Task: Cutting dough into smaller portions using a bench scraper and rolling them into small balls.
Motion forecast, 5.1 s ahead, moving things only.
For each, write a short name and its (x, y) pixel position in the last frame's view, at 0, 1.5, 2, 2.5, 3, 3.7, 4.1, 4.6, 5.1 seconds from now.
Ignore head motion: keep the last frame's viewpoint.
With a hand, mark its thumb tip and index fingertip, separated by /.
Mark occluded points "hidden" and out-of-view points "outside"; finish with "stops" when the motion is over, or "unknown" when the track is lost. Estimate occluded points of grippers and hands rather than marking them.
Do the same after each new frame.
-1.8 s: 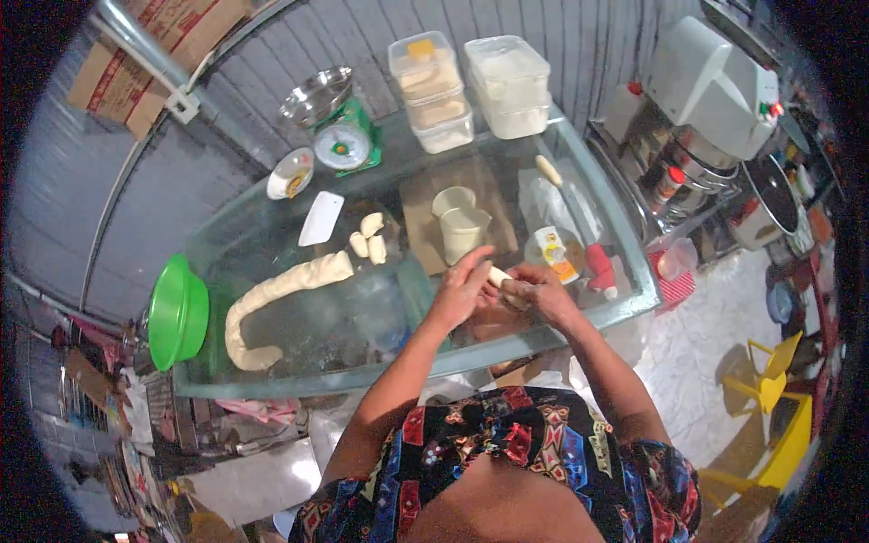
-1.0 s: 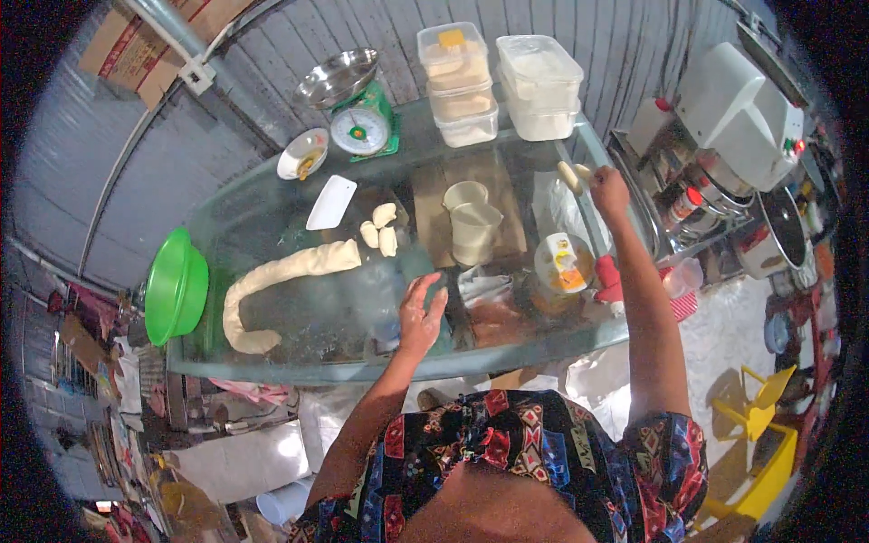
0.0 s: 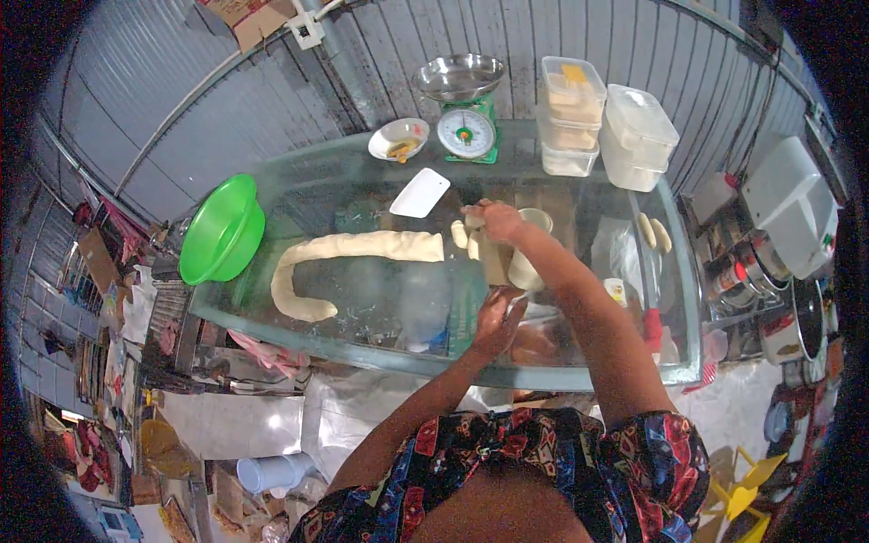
small rolled dough piece: (474, 216) hidden (550, 278) hidden hidden (492, 276) (511, 273) (533, 270) (529, 260)
left hand: (524, 302)/(520, 292) (474, 261)/(491, 241) (514, 288)/(526, 244) (487, 268)/(511, 228) (434, 232)/(448, 198) (446, 234)/(455, 198) (502, 263)/(502, 220) (512, 240)/(523, 219) (509, 232)/(533, 224)
right hand: (481, 231)/(463, 210) (480, 293)/(496, 248) (536, 227)/(552, 197) (523, 239)/(534, 200) (463, 324)/(486, 249) (486, 301)/(501, 246) (538, 253)/(538, 212) (566, 217)/(547, 199) (536, 280)/(540, 253)

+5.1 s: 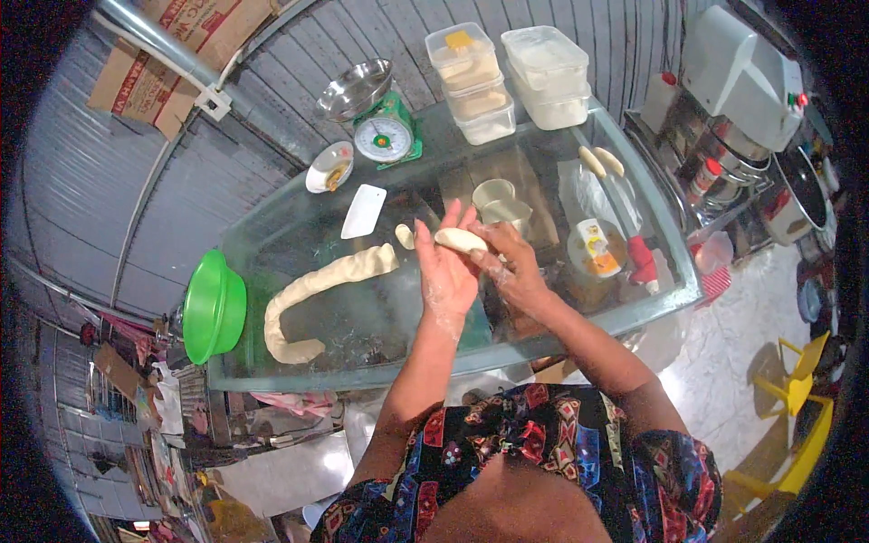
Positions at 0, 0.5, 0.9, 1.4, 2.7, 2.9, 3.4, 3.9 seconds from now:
small rolled dough piece: (460, 242) (492, 249) (495, 253) (494, 255) (491, 254) (492, 265) hidden hidden
left hand: (432, 222)/(458, 204) (475, 251)/(477, 235) (472, 252)/(477, 237) (457, 236)/(470, 223) (445, 237)/(474, 218) (463, 242)/(481, 224) (407, 241)/(452, 206) (416, 237)/(459, 204)
right hand: (476, 258)/(472, 230) (501, 252)/(497, 236) (509, 248)/(497, 237) (509, 252)/(500, 234) (519, 263)/(506, 266) (515, 264)/(512, 254) (431, 317)/(439, 251) (447, 298)/(457, 237)

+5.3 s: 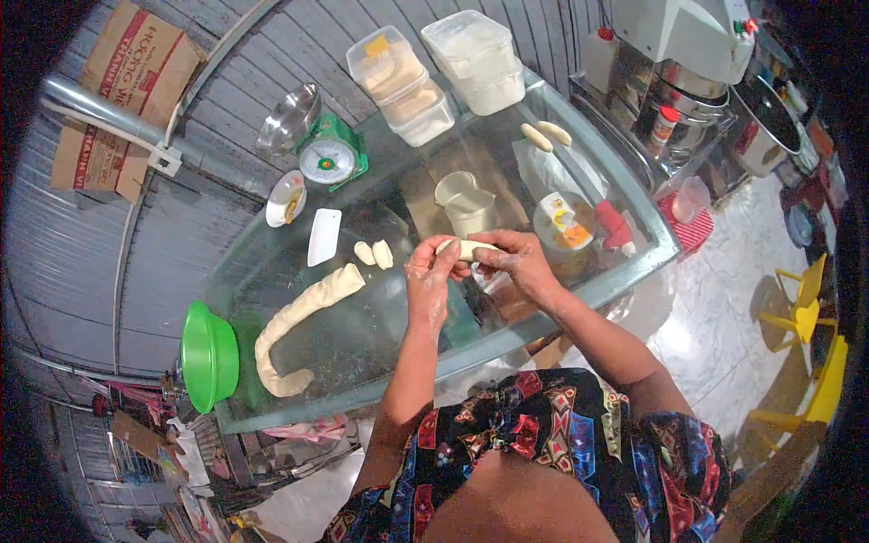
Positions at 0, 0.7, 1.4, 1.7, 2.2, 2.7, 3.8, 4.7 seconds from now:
small rolled dough piece: (467, 250) hidden hidden hidden (460, 264) (501, 176) (516, 148) (516, 148)
small rolled dough piece: (383, 254) (383, 254) (383, 254) (383, 254) (383, 254) (383, 254) (383, 254) (410, 242)
left hand: (451, 243)/(456, 238) (398, 243)/(435, 208) (402, 255)/(436, 222) (419, 263)/(457, 227) (444, 252)/(456, 236) (459, 284)/(434, 264) (447, 274)/(425, 255) (446, 252)/(426, 231)
right hand: (478, 254)/(470, 242) (423, 285)/(421, 234) (433, 289)/(435, 235) (442, 268)/(445, 221) (472, 275)/(471, 248) (504, 185)/(508, 177) (521, 233)/(528, 196) (523, 232)/(529, 205)

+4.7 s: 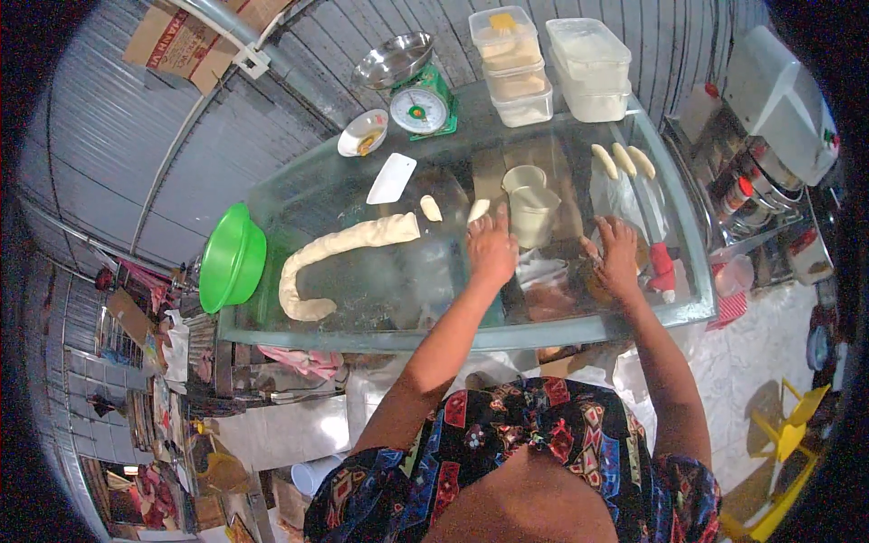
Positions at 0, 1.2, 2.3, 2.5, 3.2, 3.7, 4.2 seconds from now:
small rolled dough piece: (478, 212) hidden hidden hidden hidden (490, 246) hidden
left hand: (508, 234)/(497, 208) (523, 243)/(522, 214) (474, 250)/(503, 236) (450, 241)/(475, 220) (449, 236)/(452, 208) (456, 257)/(478, 218) (424, 237)/(461, 202)
right hand: (587, 241)/(600, 218) (586, 243)/(597, 223) (511, 218)/(517, 231) (460, 263)/(457, 247) (450, 233)/(447, 205) (475, 200)/(483, 168) (448, 258)/(462, 199)

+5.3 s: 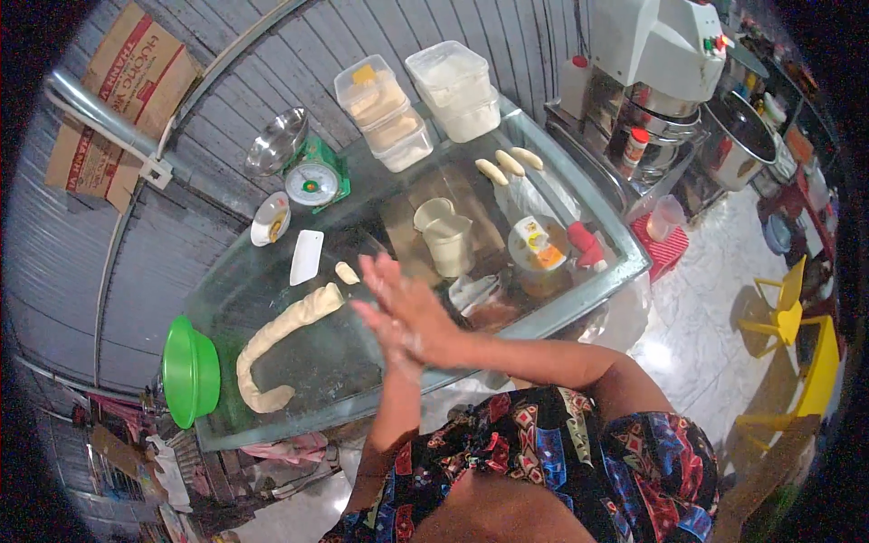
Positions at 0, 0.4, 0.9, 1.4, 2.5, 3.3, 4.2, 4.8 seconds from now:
small rolled dough piece: hidden hidden hidden (409, 287) (440, 276) (447, 286) stops
left hand: (350, 304)/(370, 261) (369, 306)/(381, 262) (332, 289)/(345, 252) (367, 275)/(395, 248) (410, 279)/(426, 269) (418, 284)/(429, 278) (409, 283)/(423, 270) (413, 279)/(440, 255)
right hand: (379, 326)/(373, 268) (385, 278)/(390, 230) (375, 342)/(367, 279) (443, 242)/(431, 224) (463, 265)/(451, 261) (458, 286)/(449, 281) (469, 276)/(447, 280) (433, 271)/(434, 238)

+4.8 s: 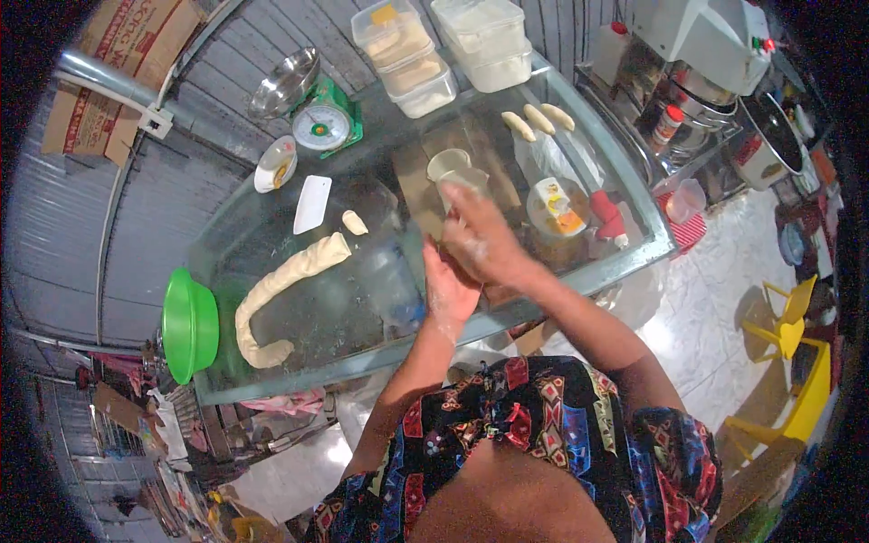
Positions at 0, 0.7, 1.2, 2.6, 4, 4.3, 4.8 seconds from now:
small rolled dough piece: (459, 248) (463, 248) (441, 272) (472, 262) (560, 151) stops
left hand: (423, 237)/(454, 212) (393, 257)/(453, 218) (394, 245)/(435, 218) (442, 245)/(457, 248) (396, 271)/(403, 264) (388, 276)/(396, 269) (377, 237)/(351, 224)
right hand: (447, 230)/(449, 193) (440, 214)/(451, 179) (412, 239)/(430, 211) (481, 271)/(476, 247) (561, 160)/(572, 139) (597, 194)/(608, 171) (600, 218)/(609, 198)

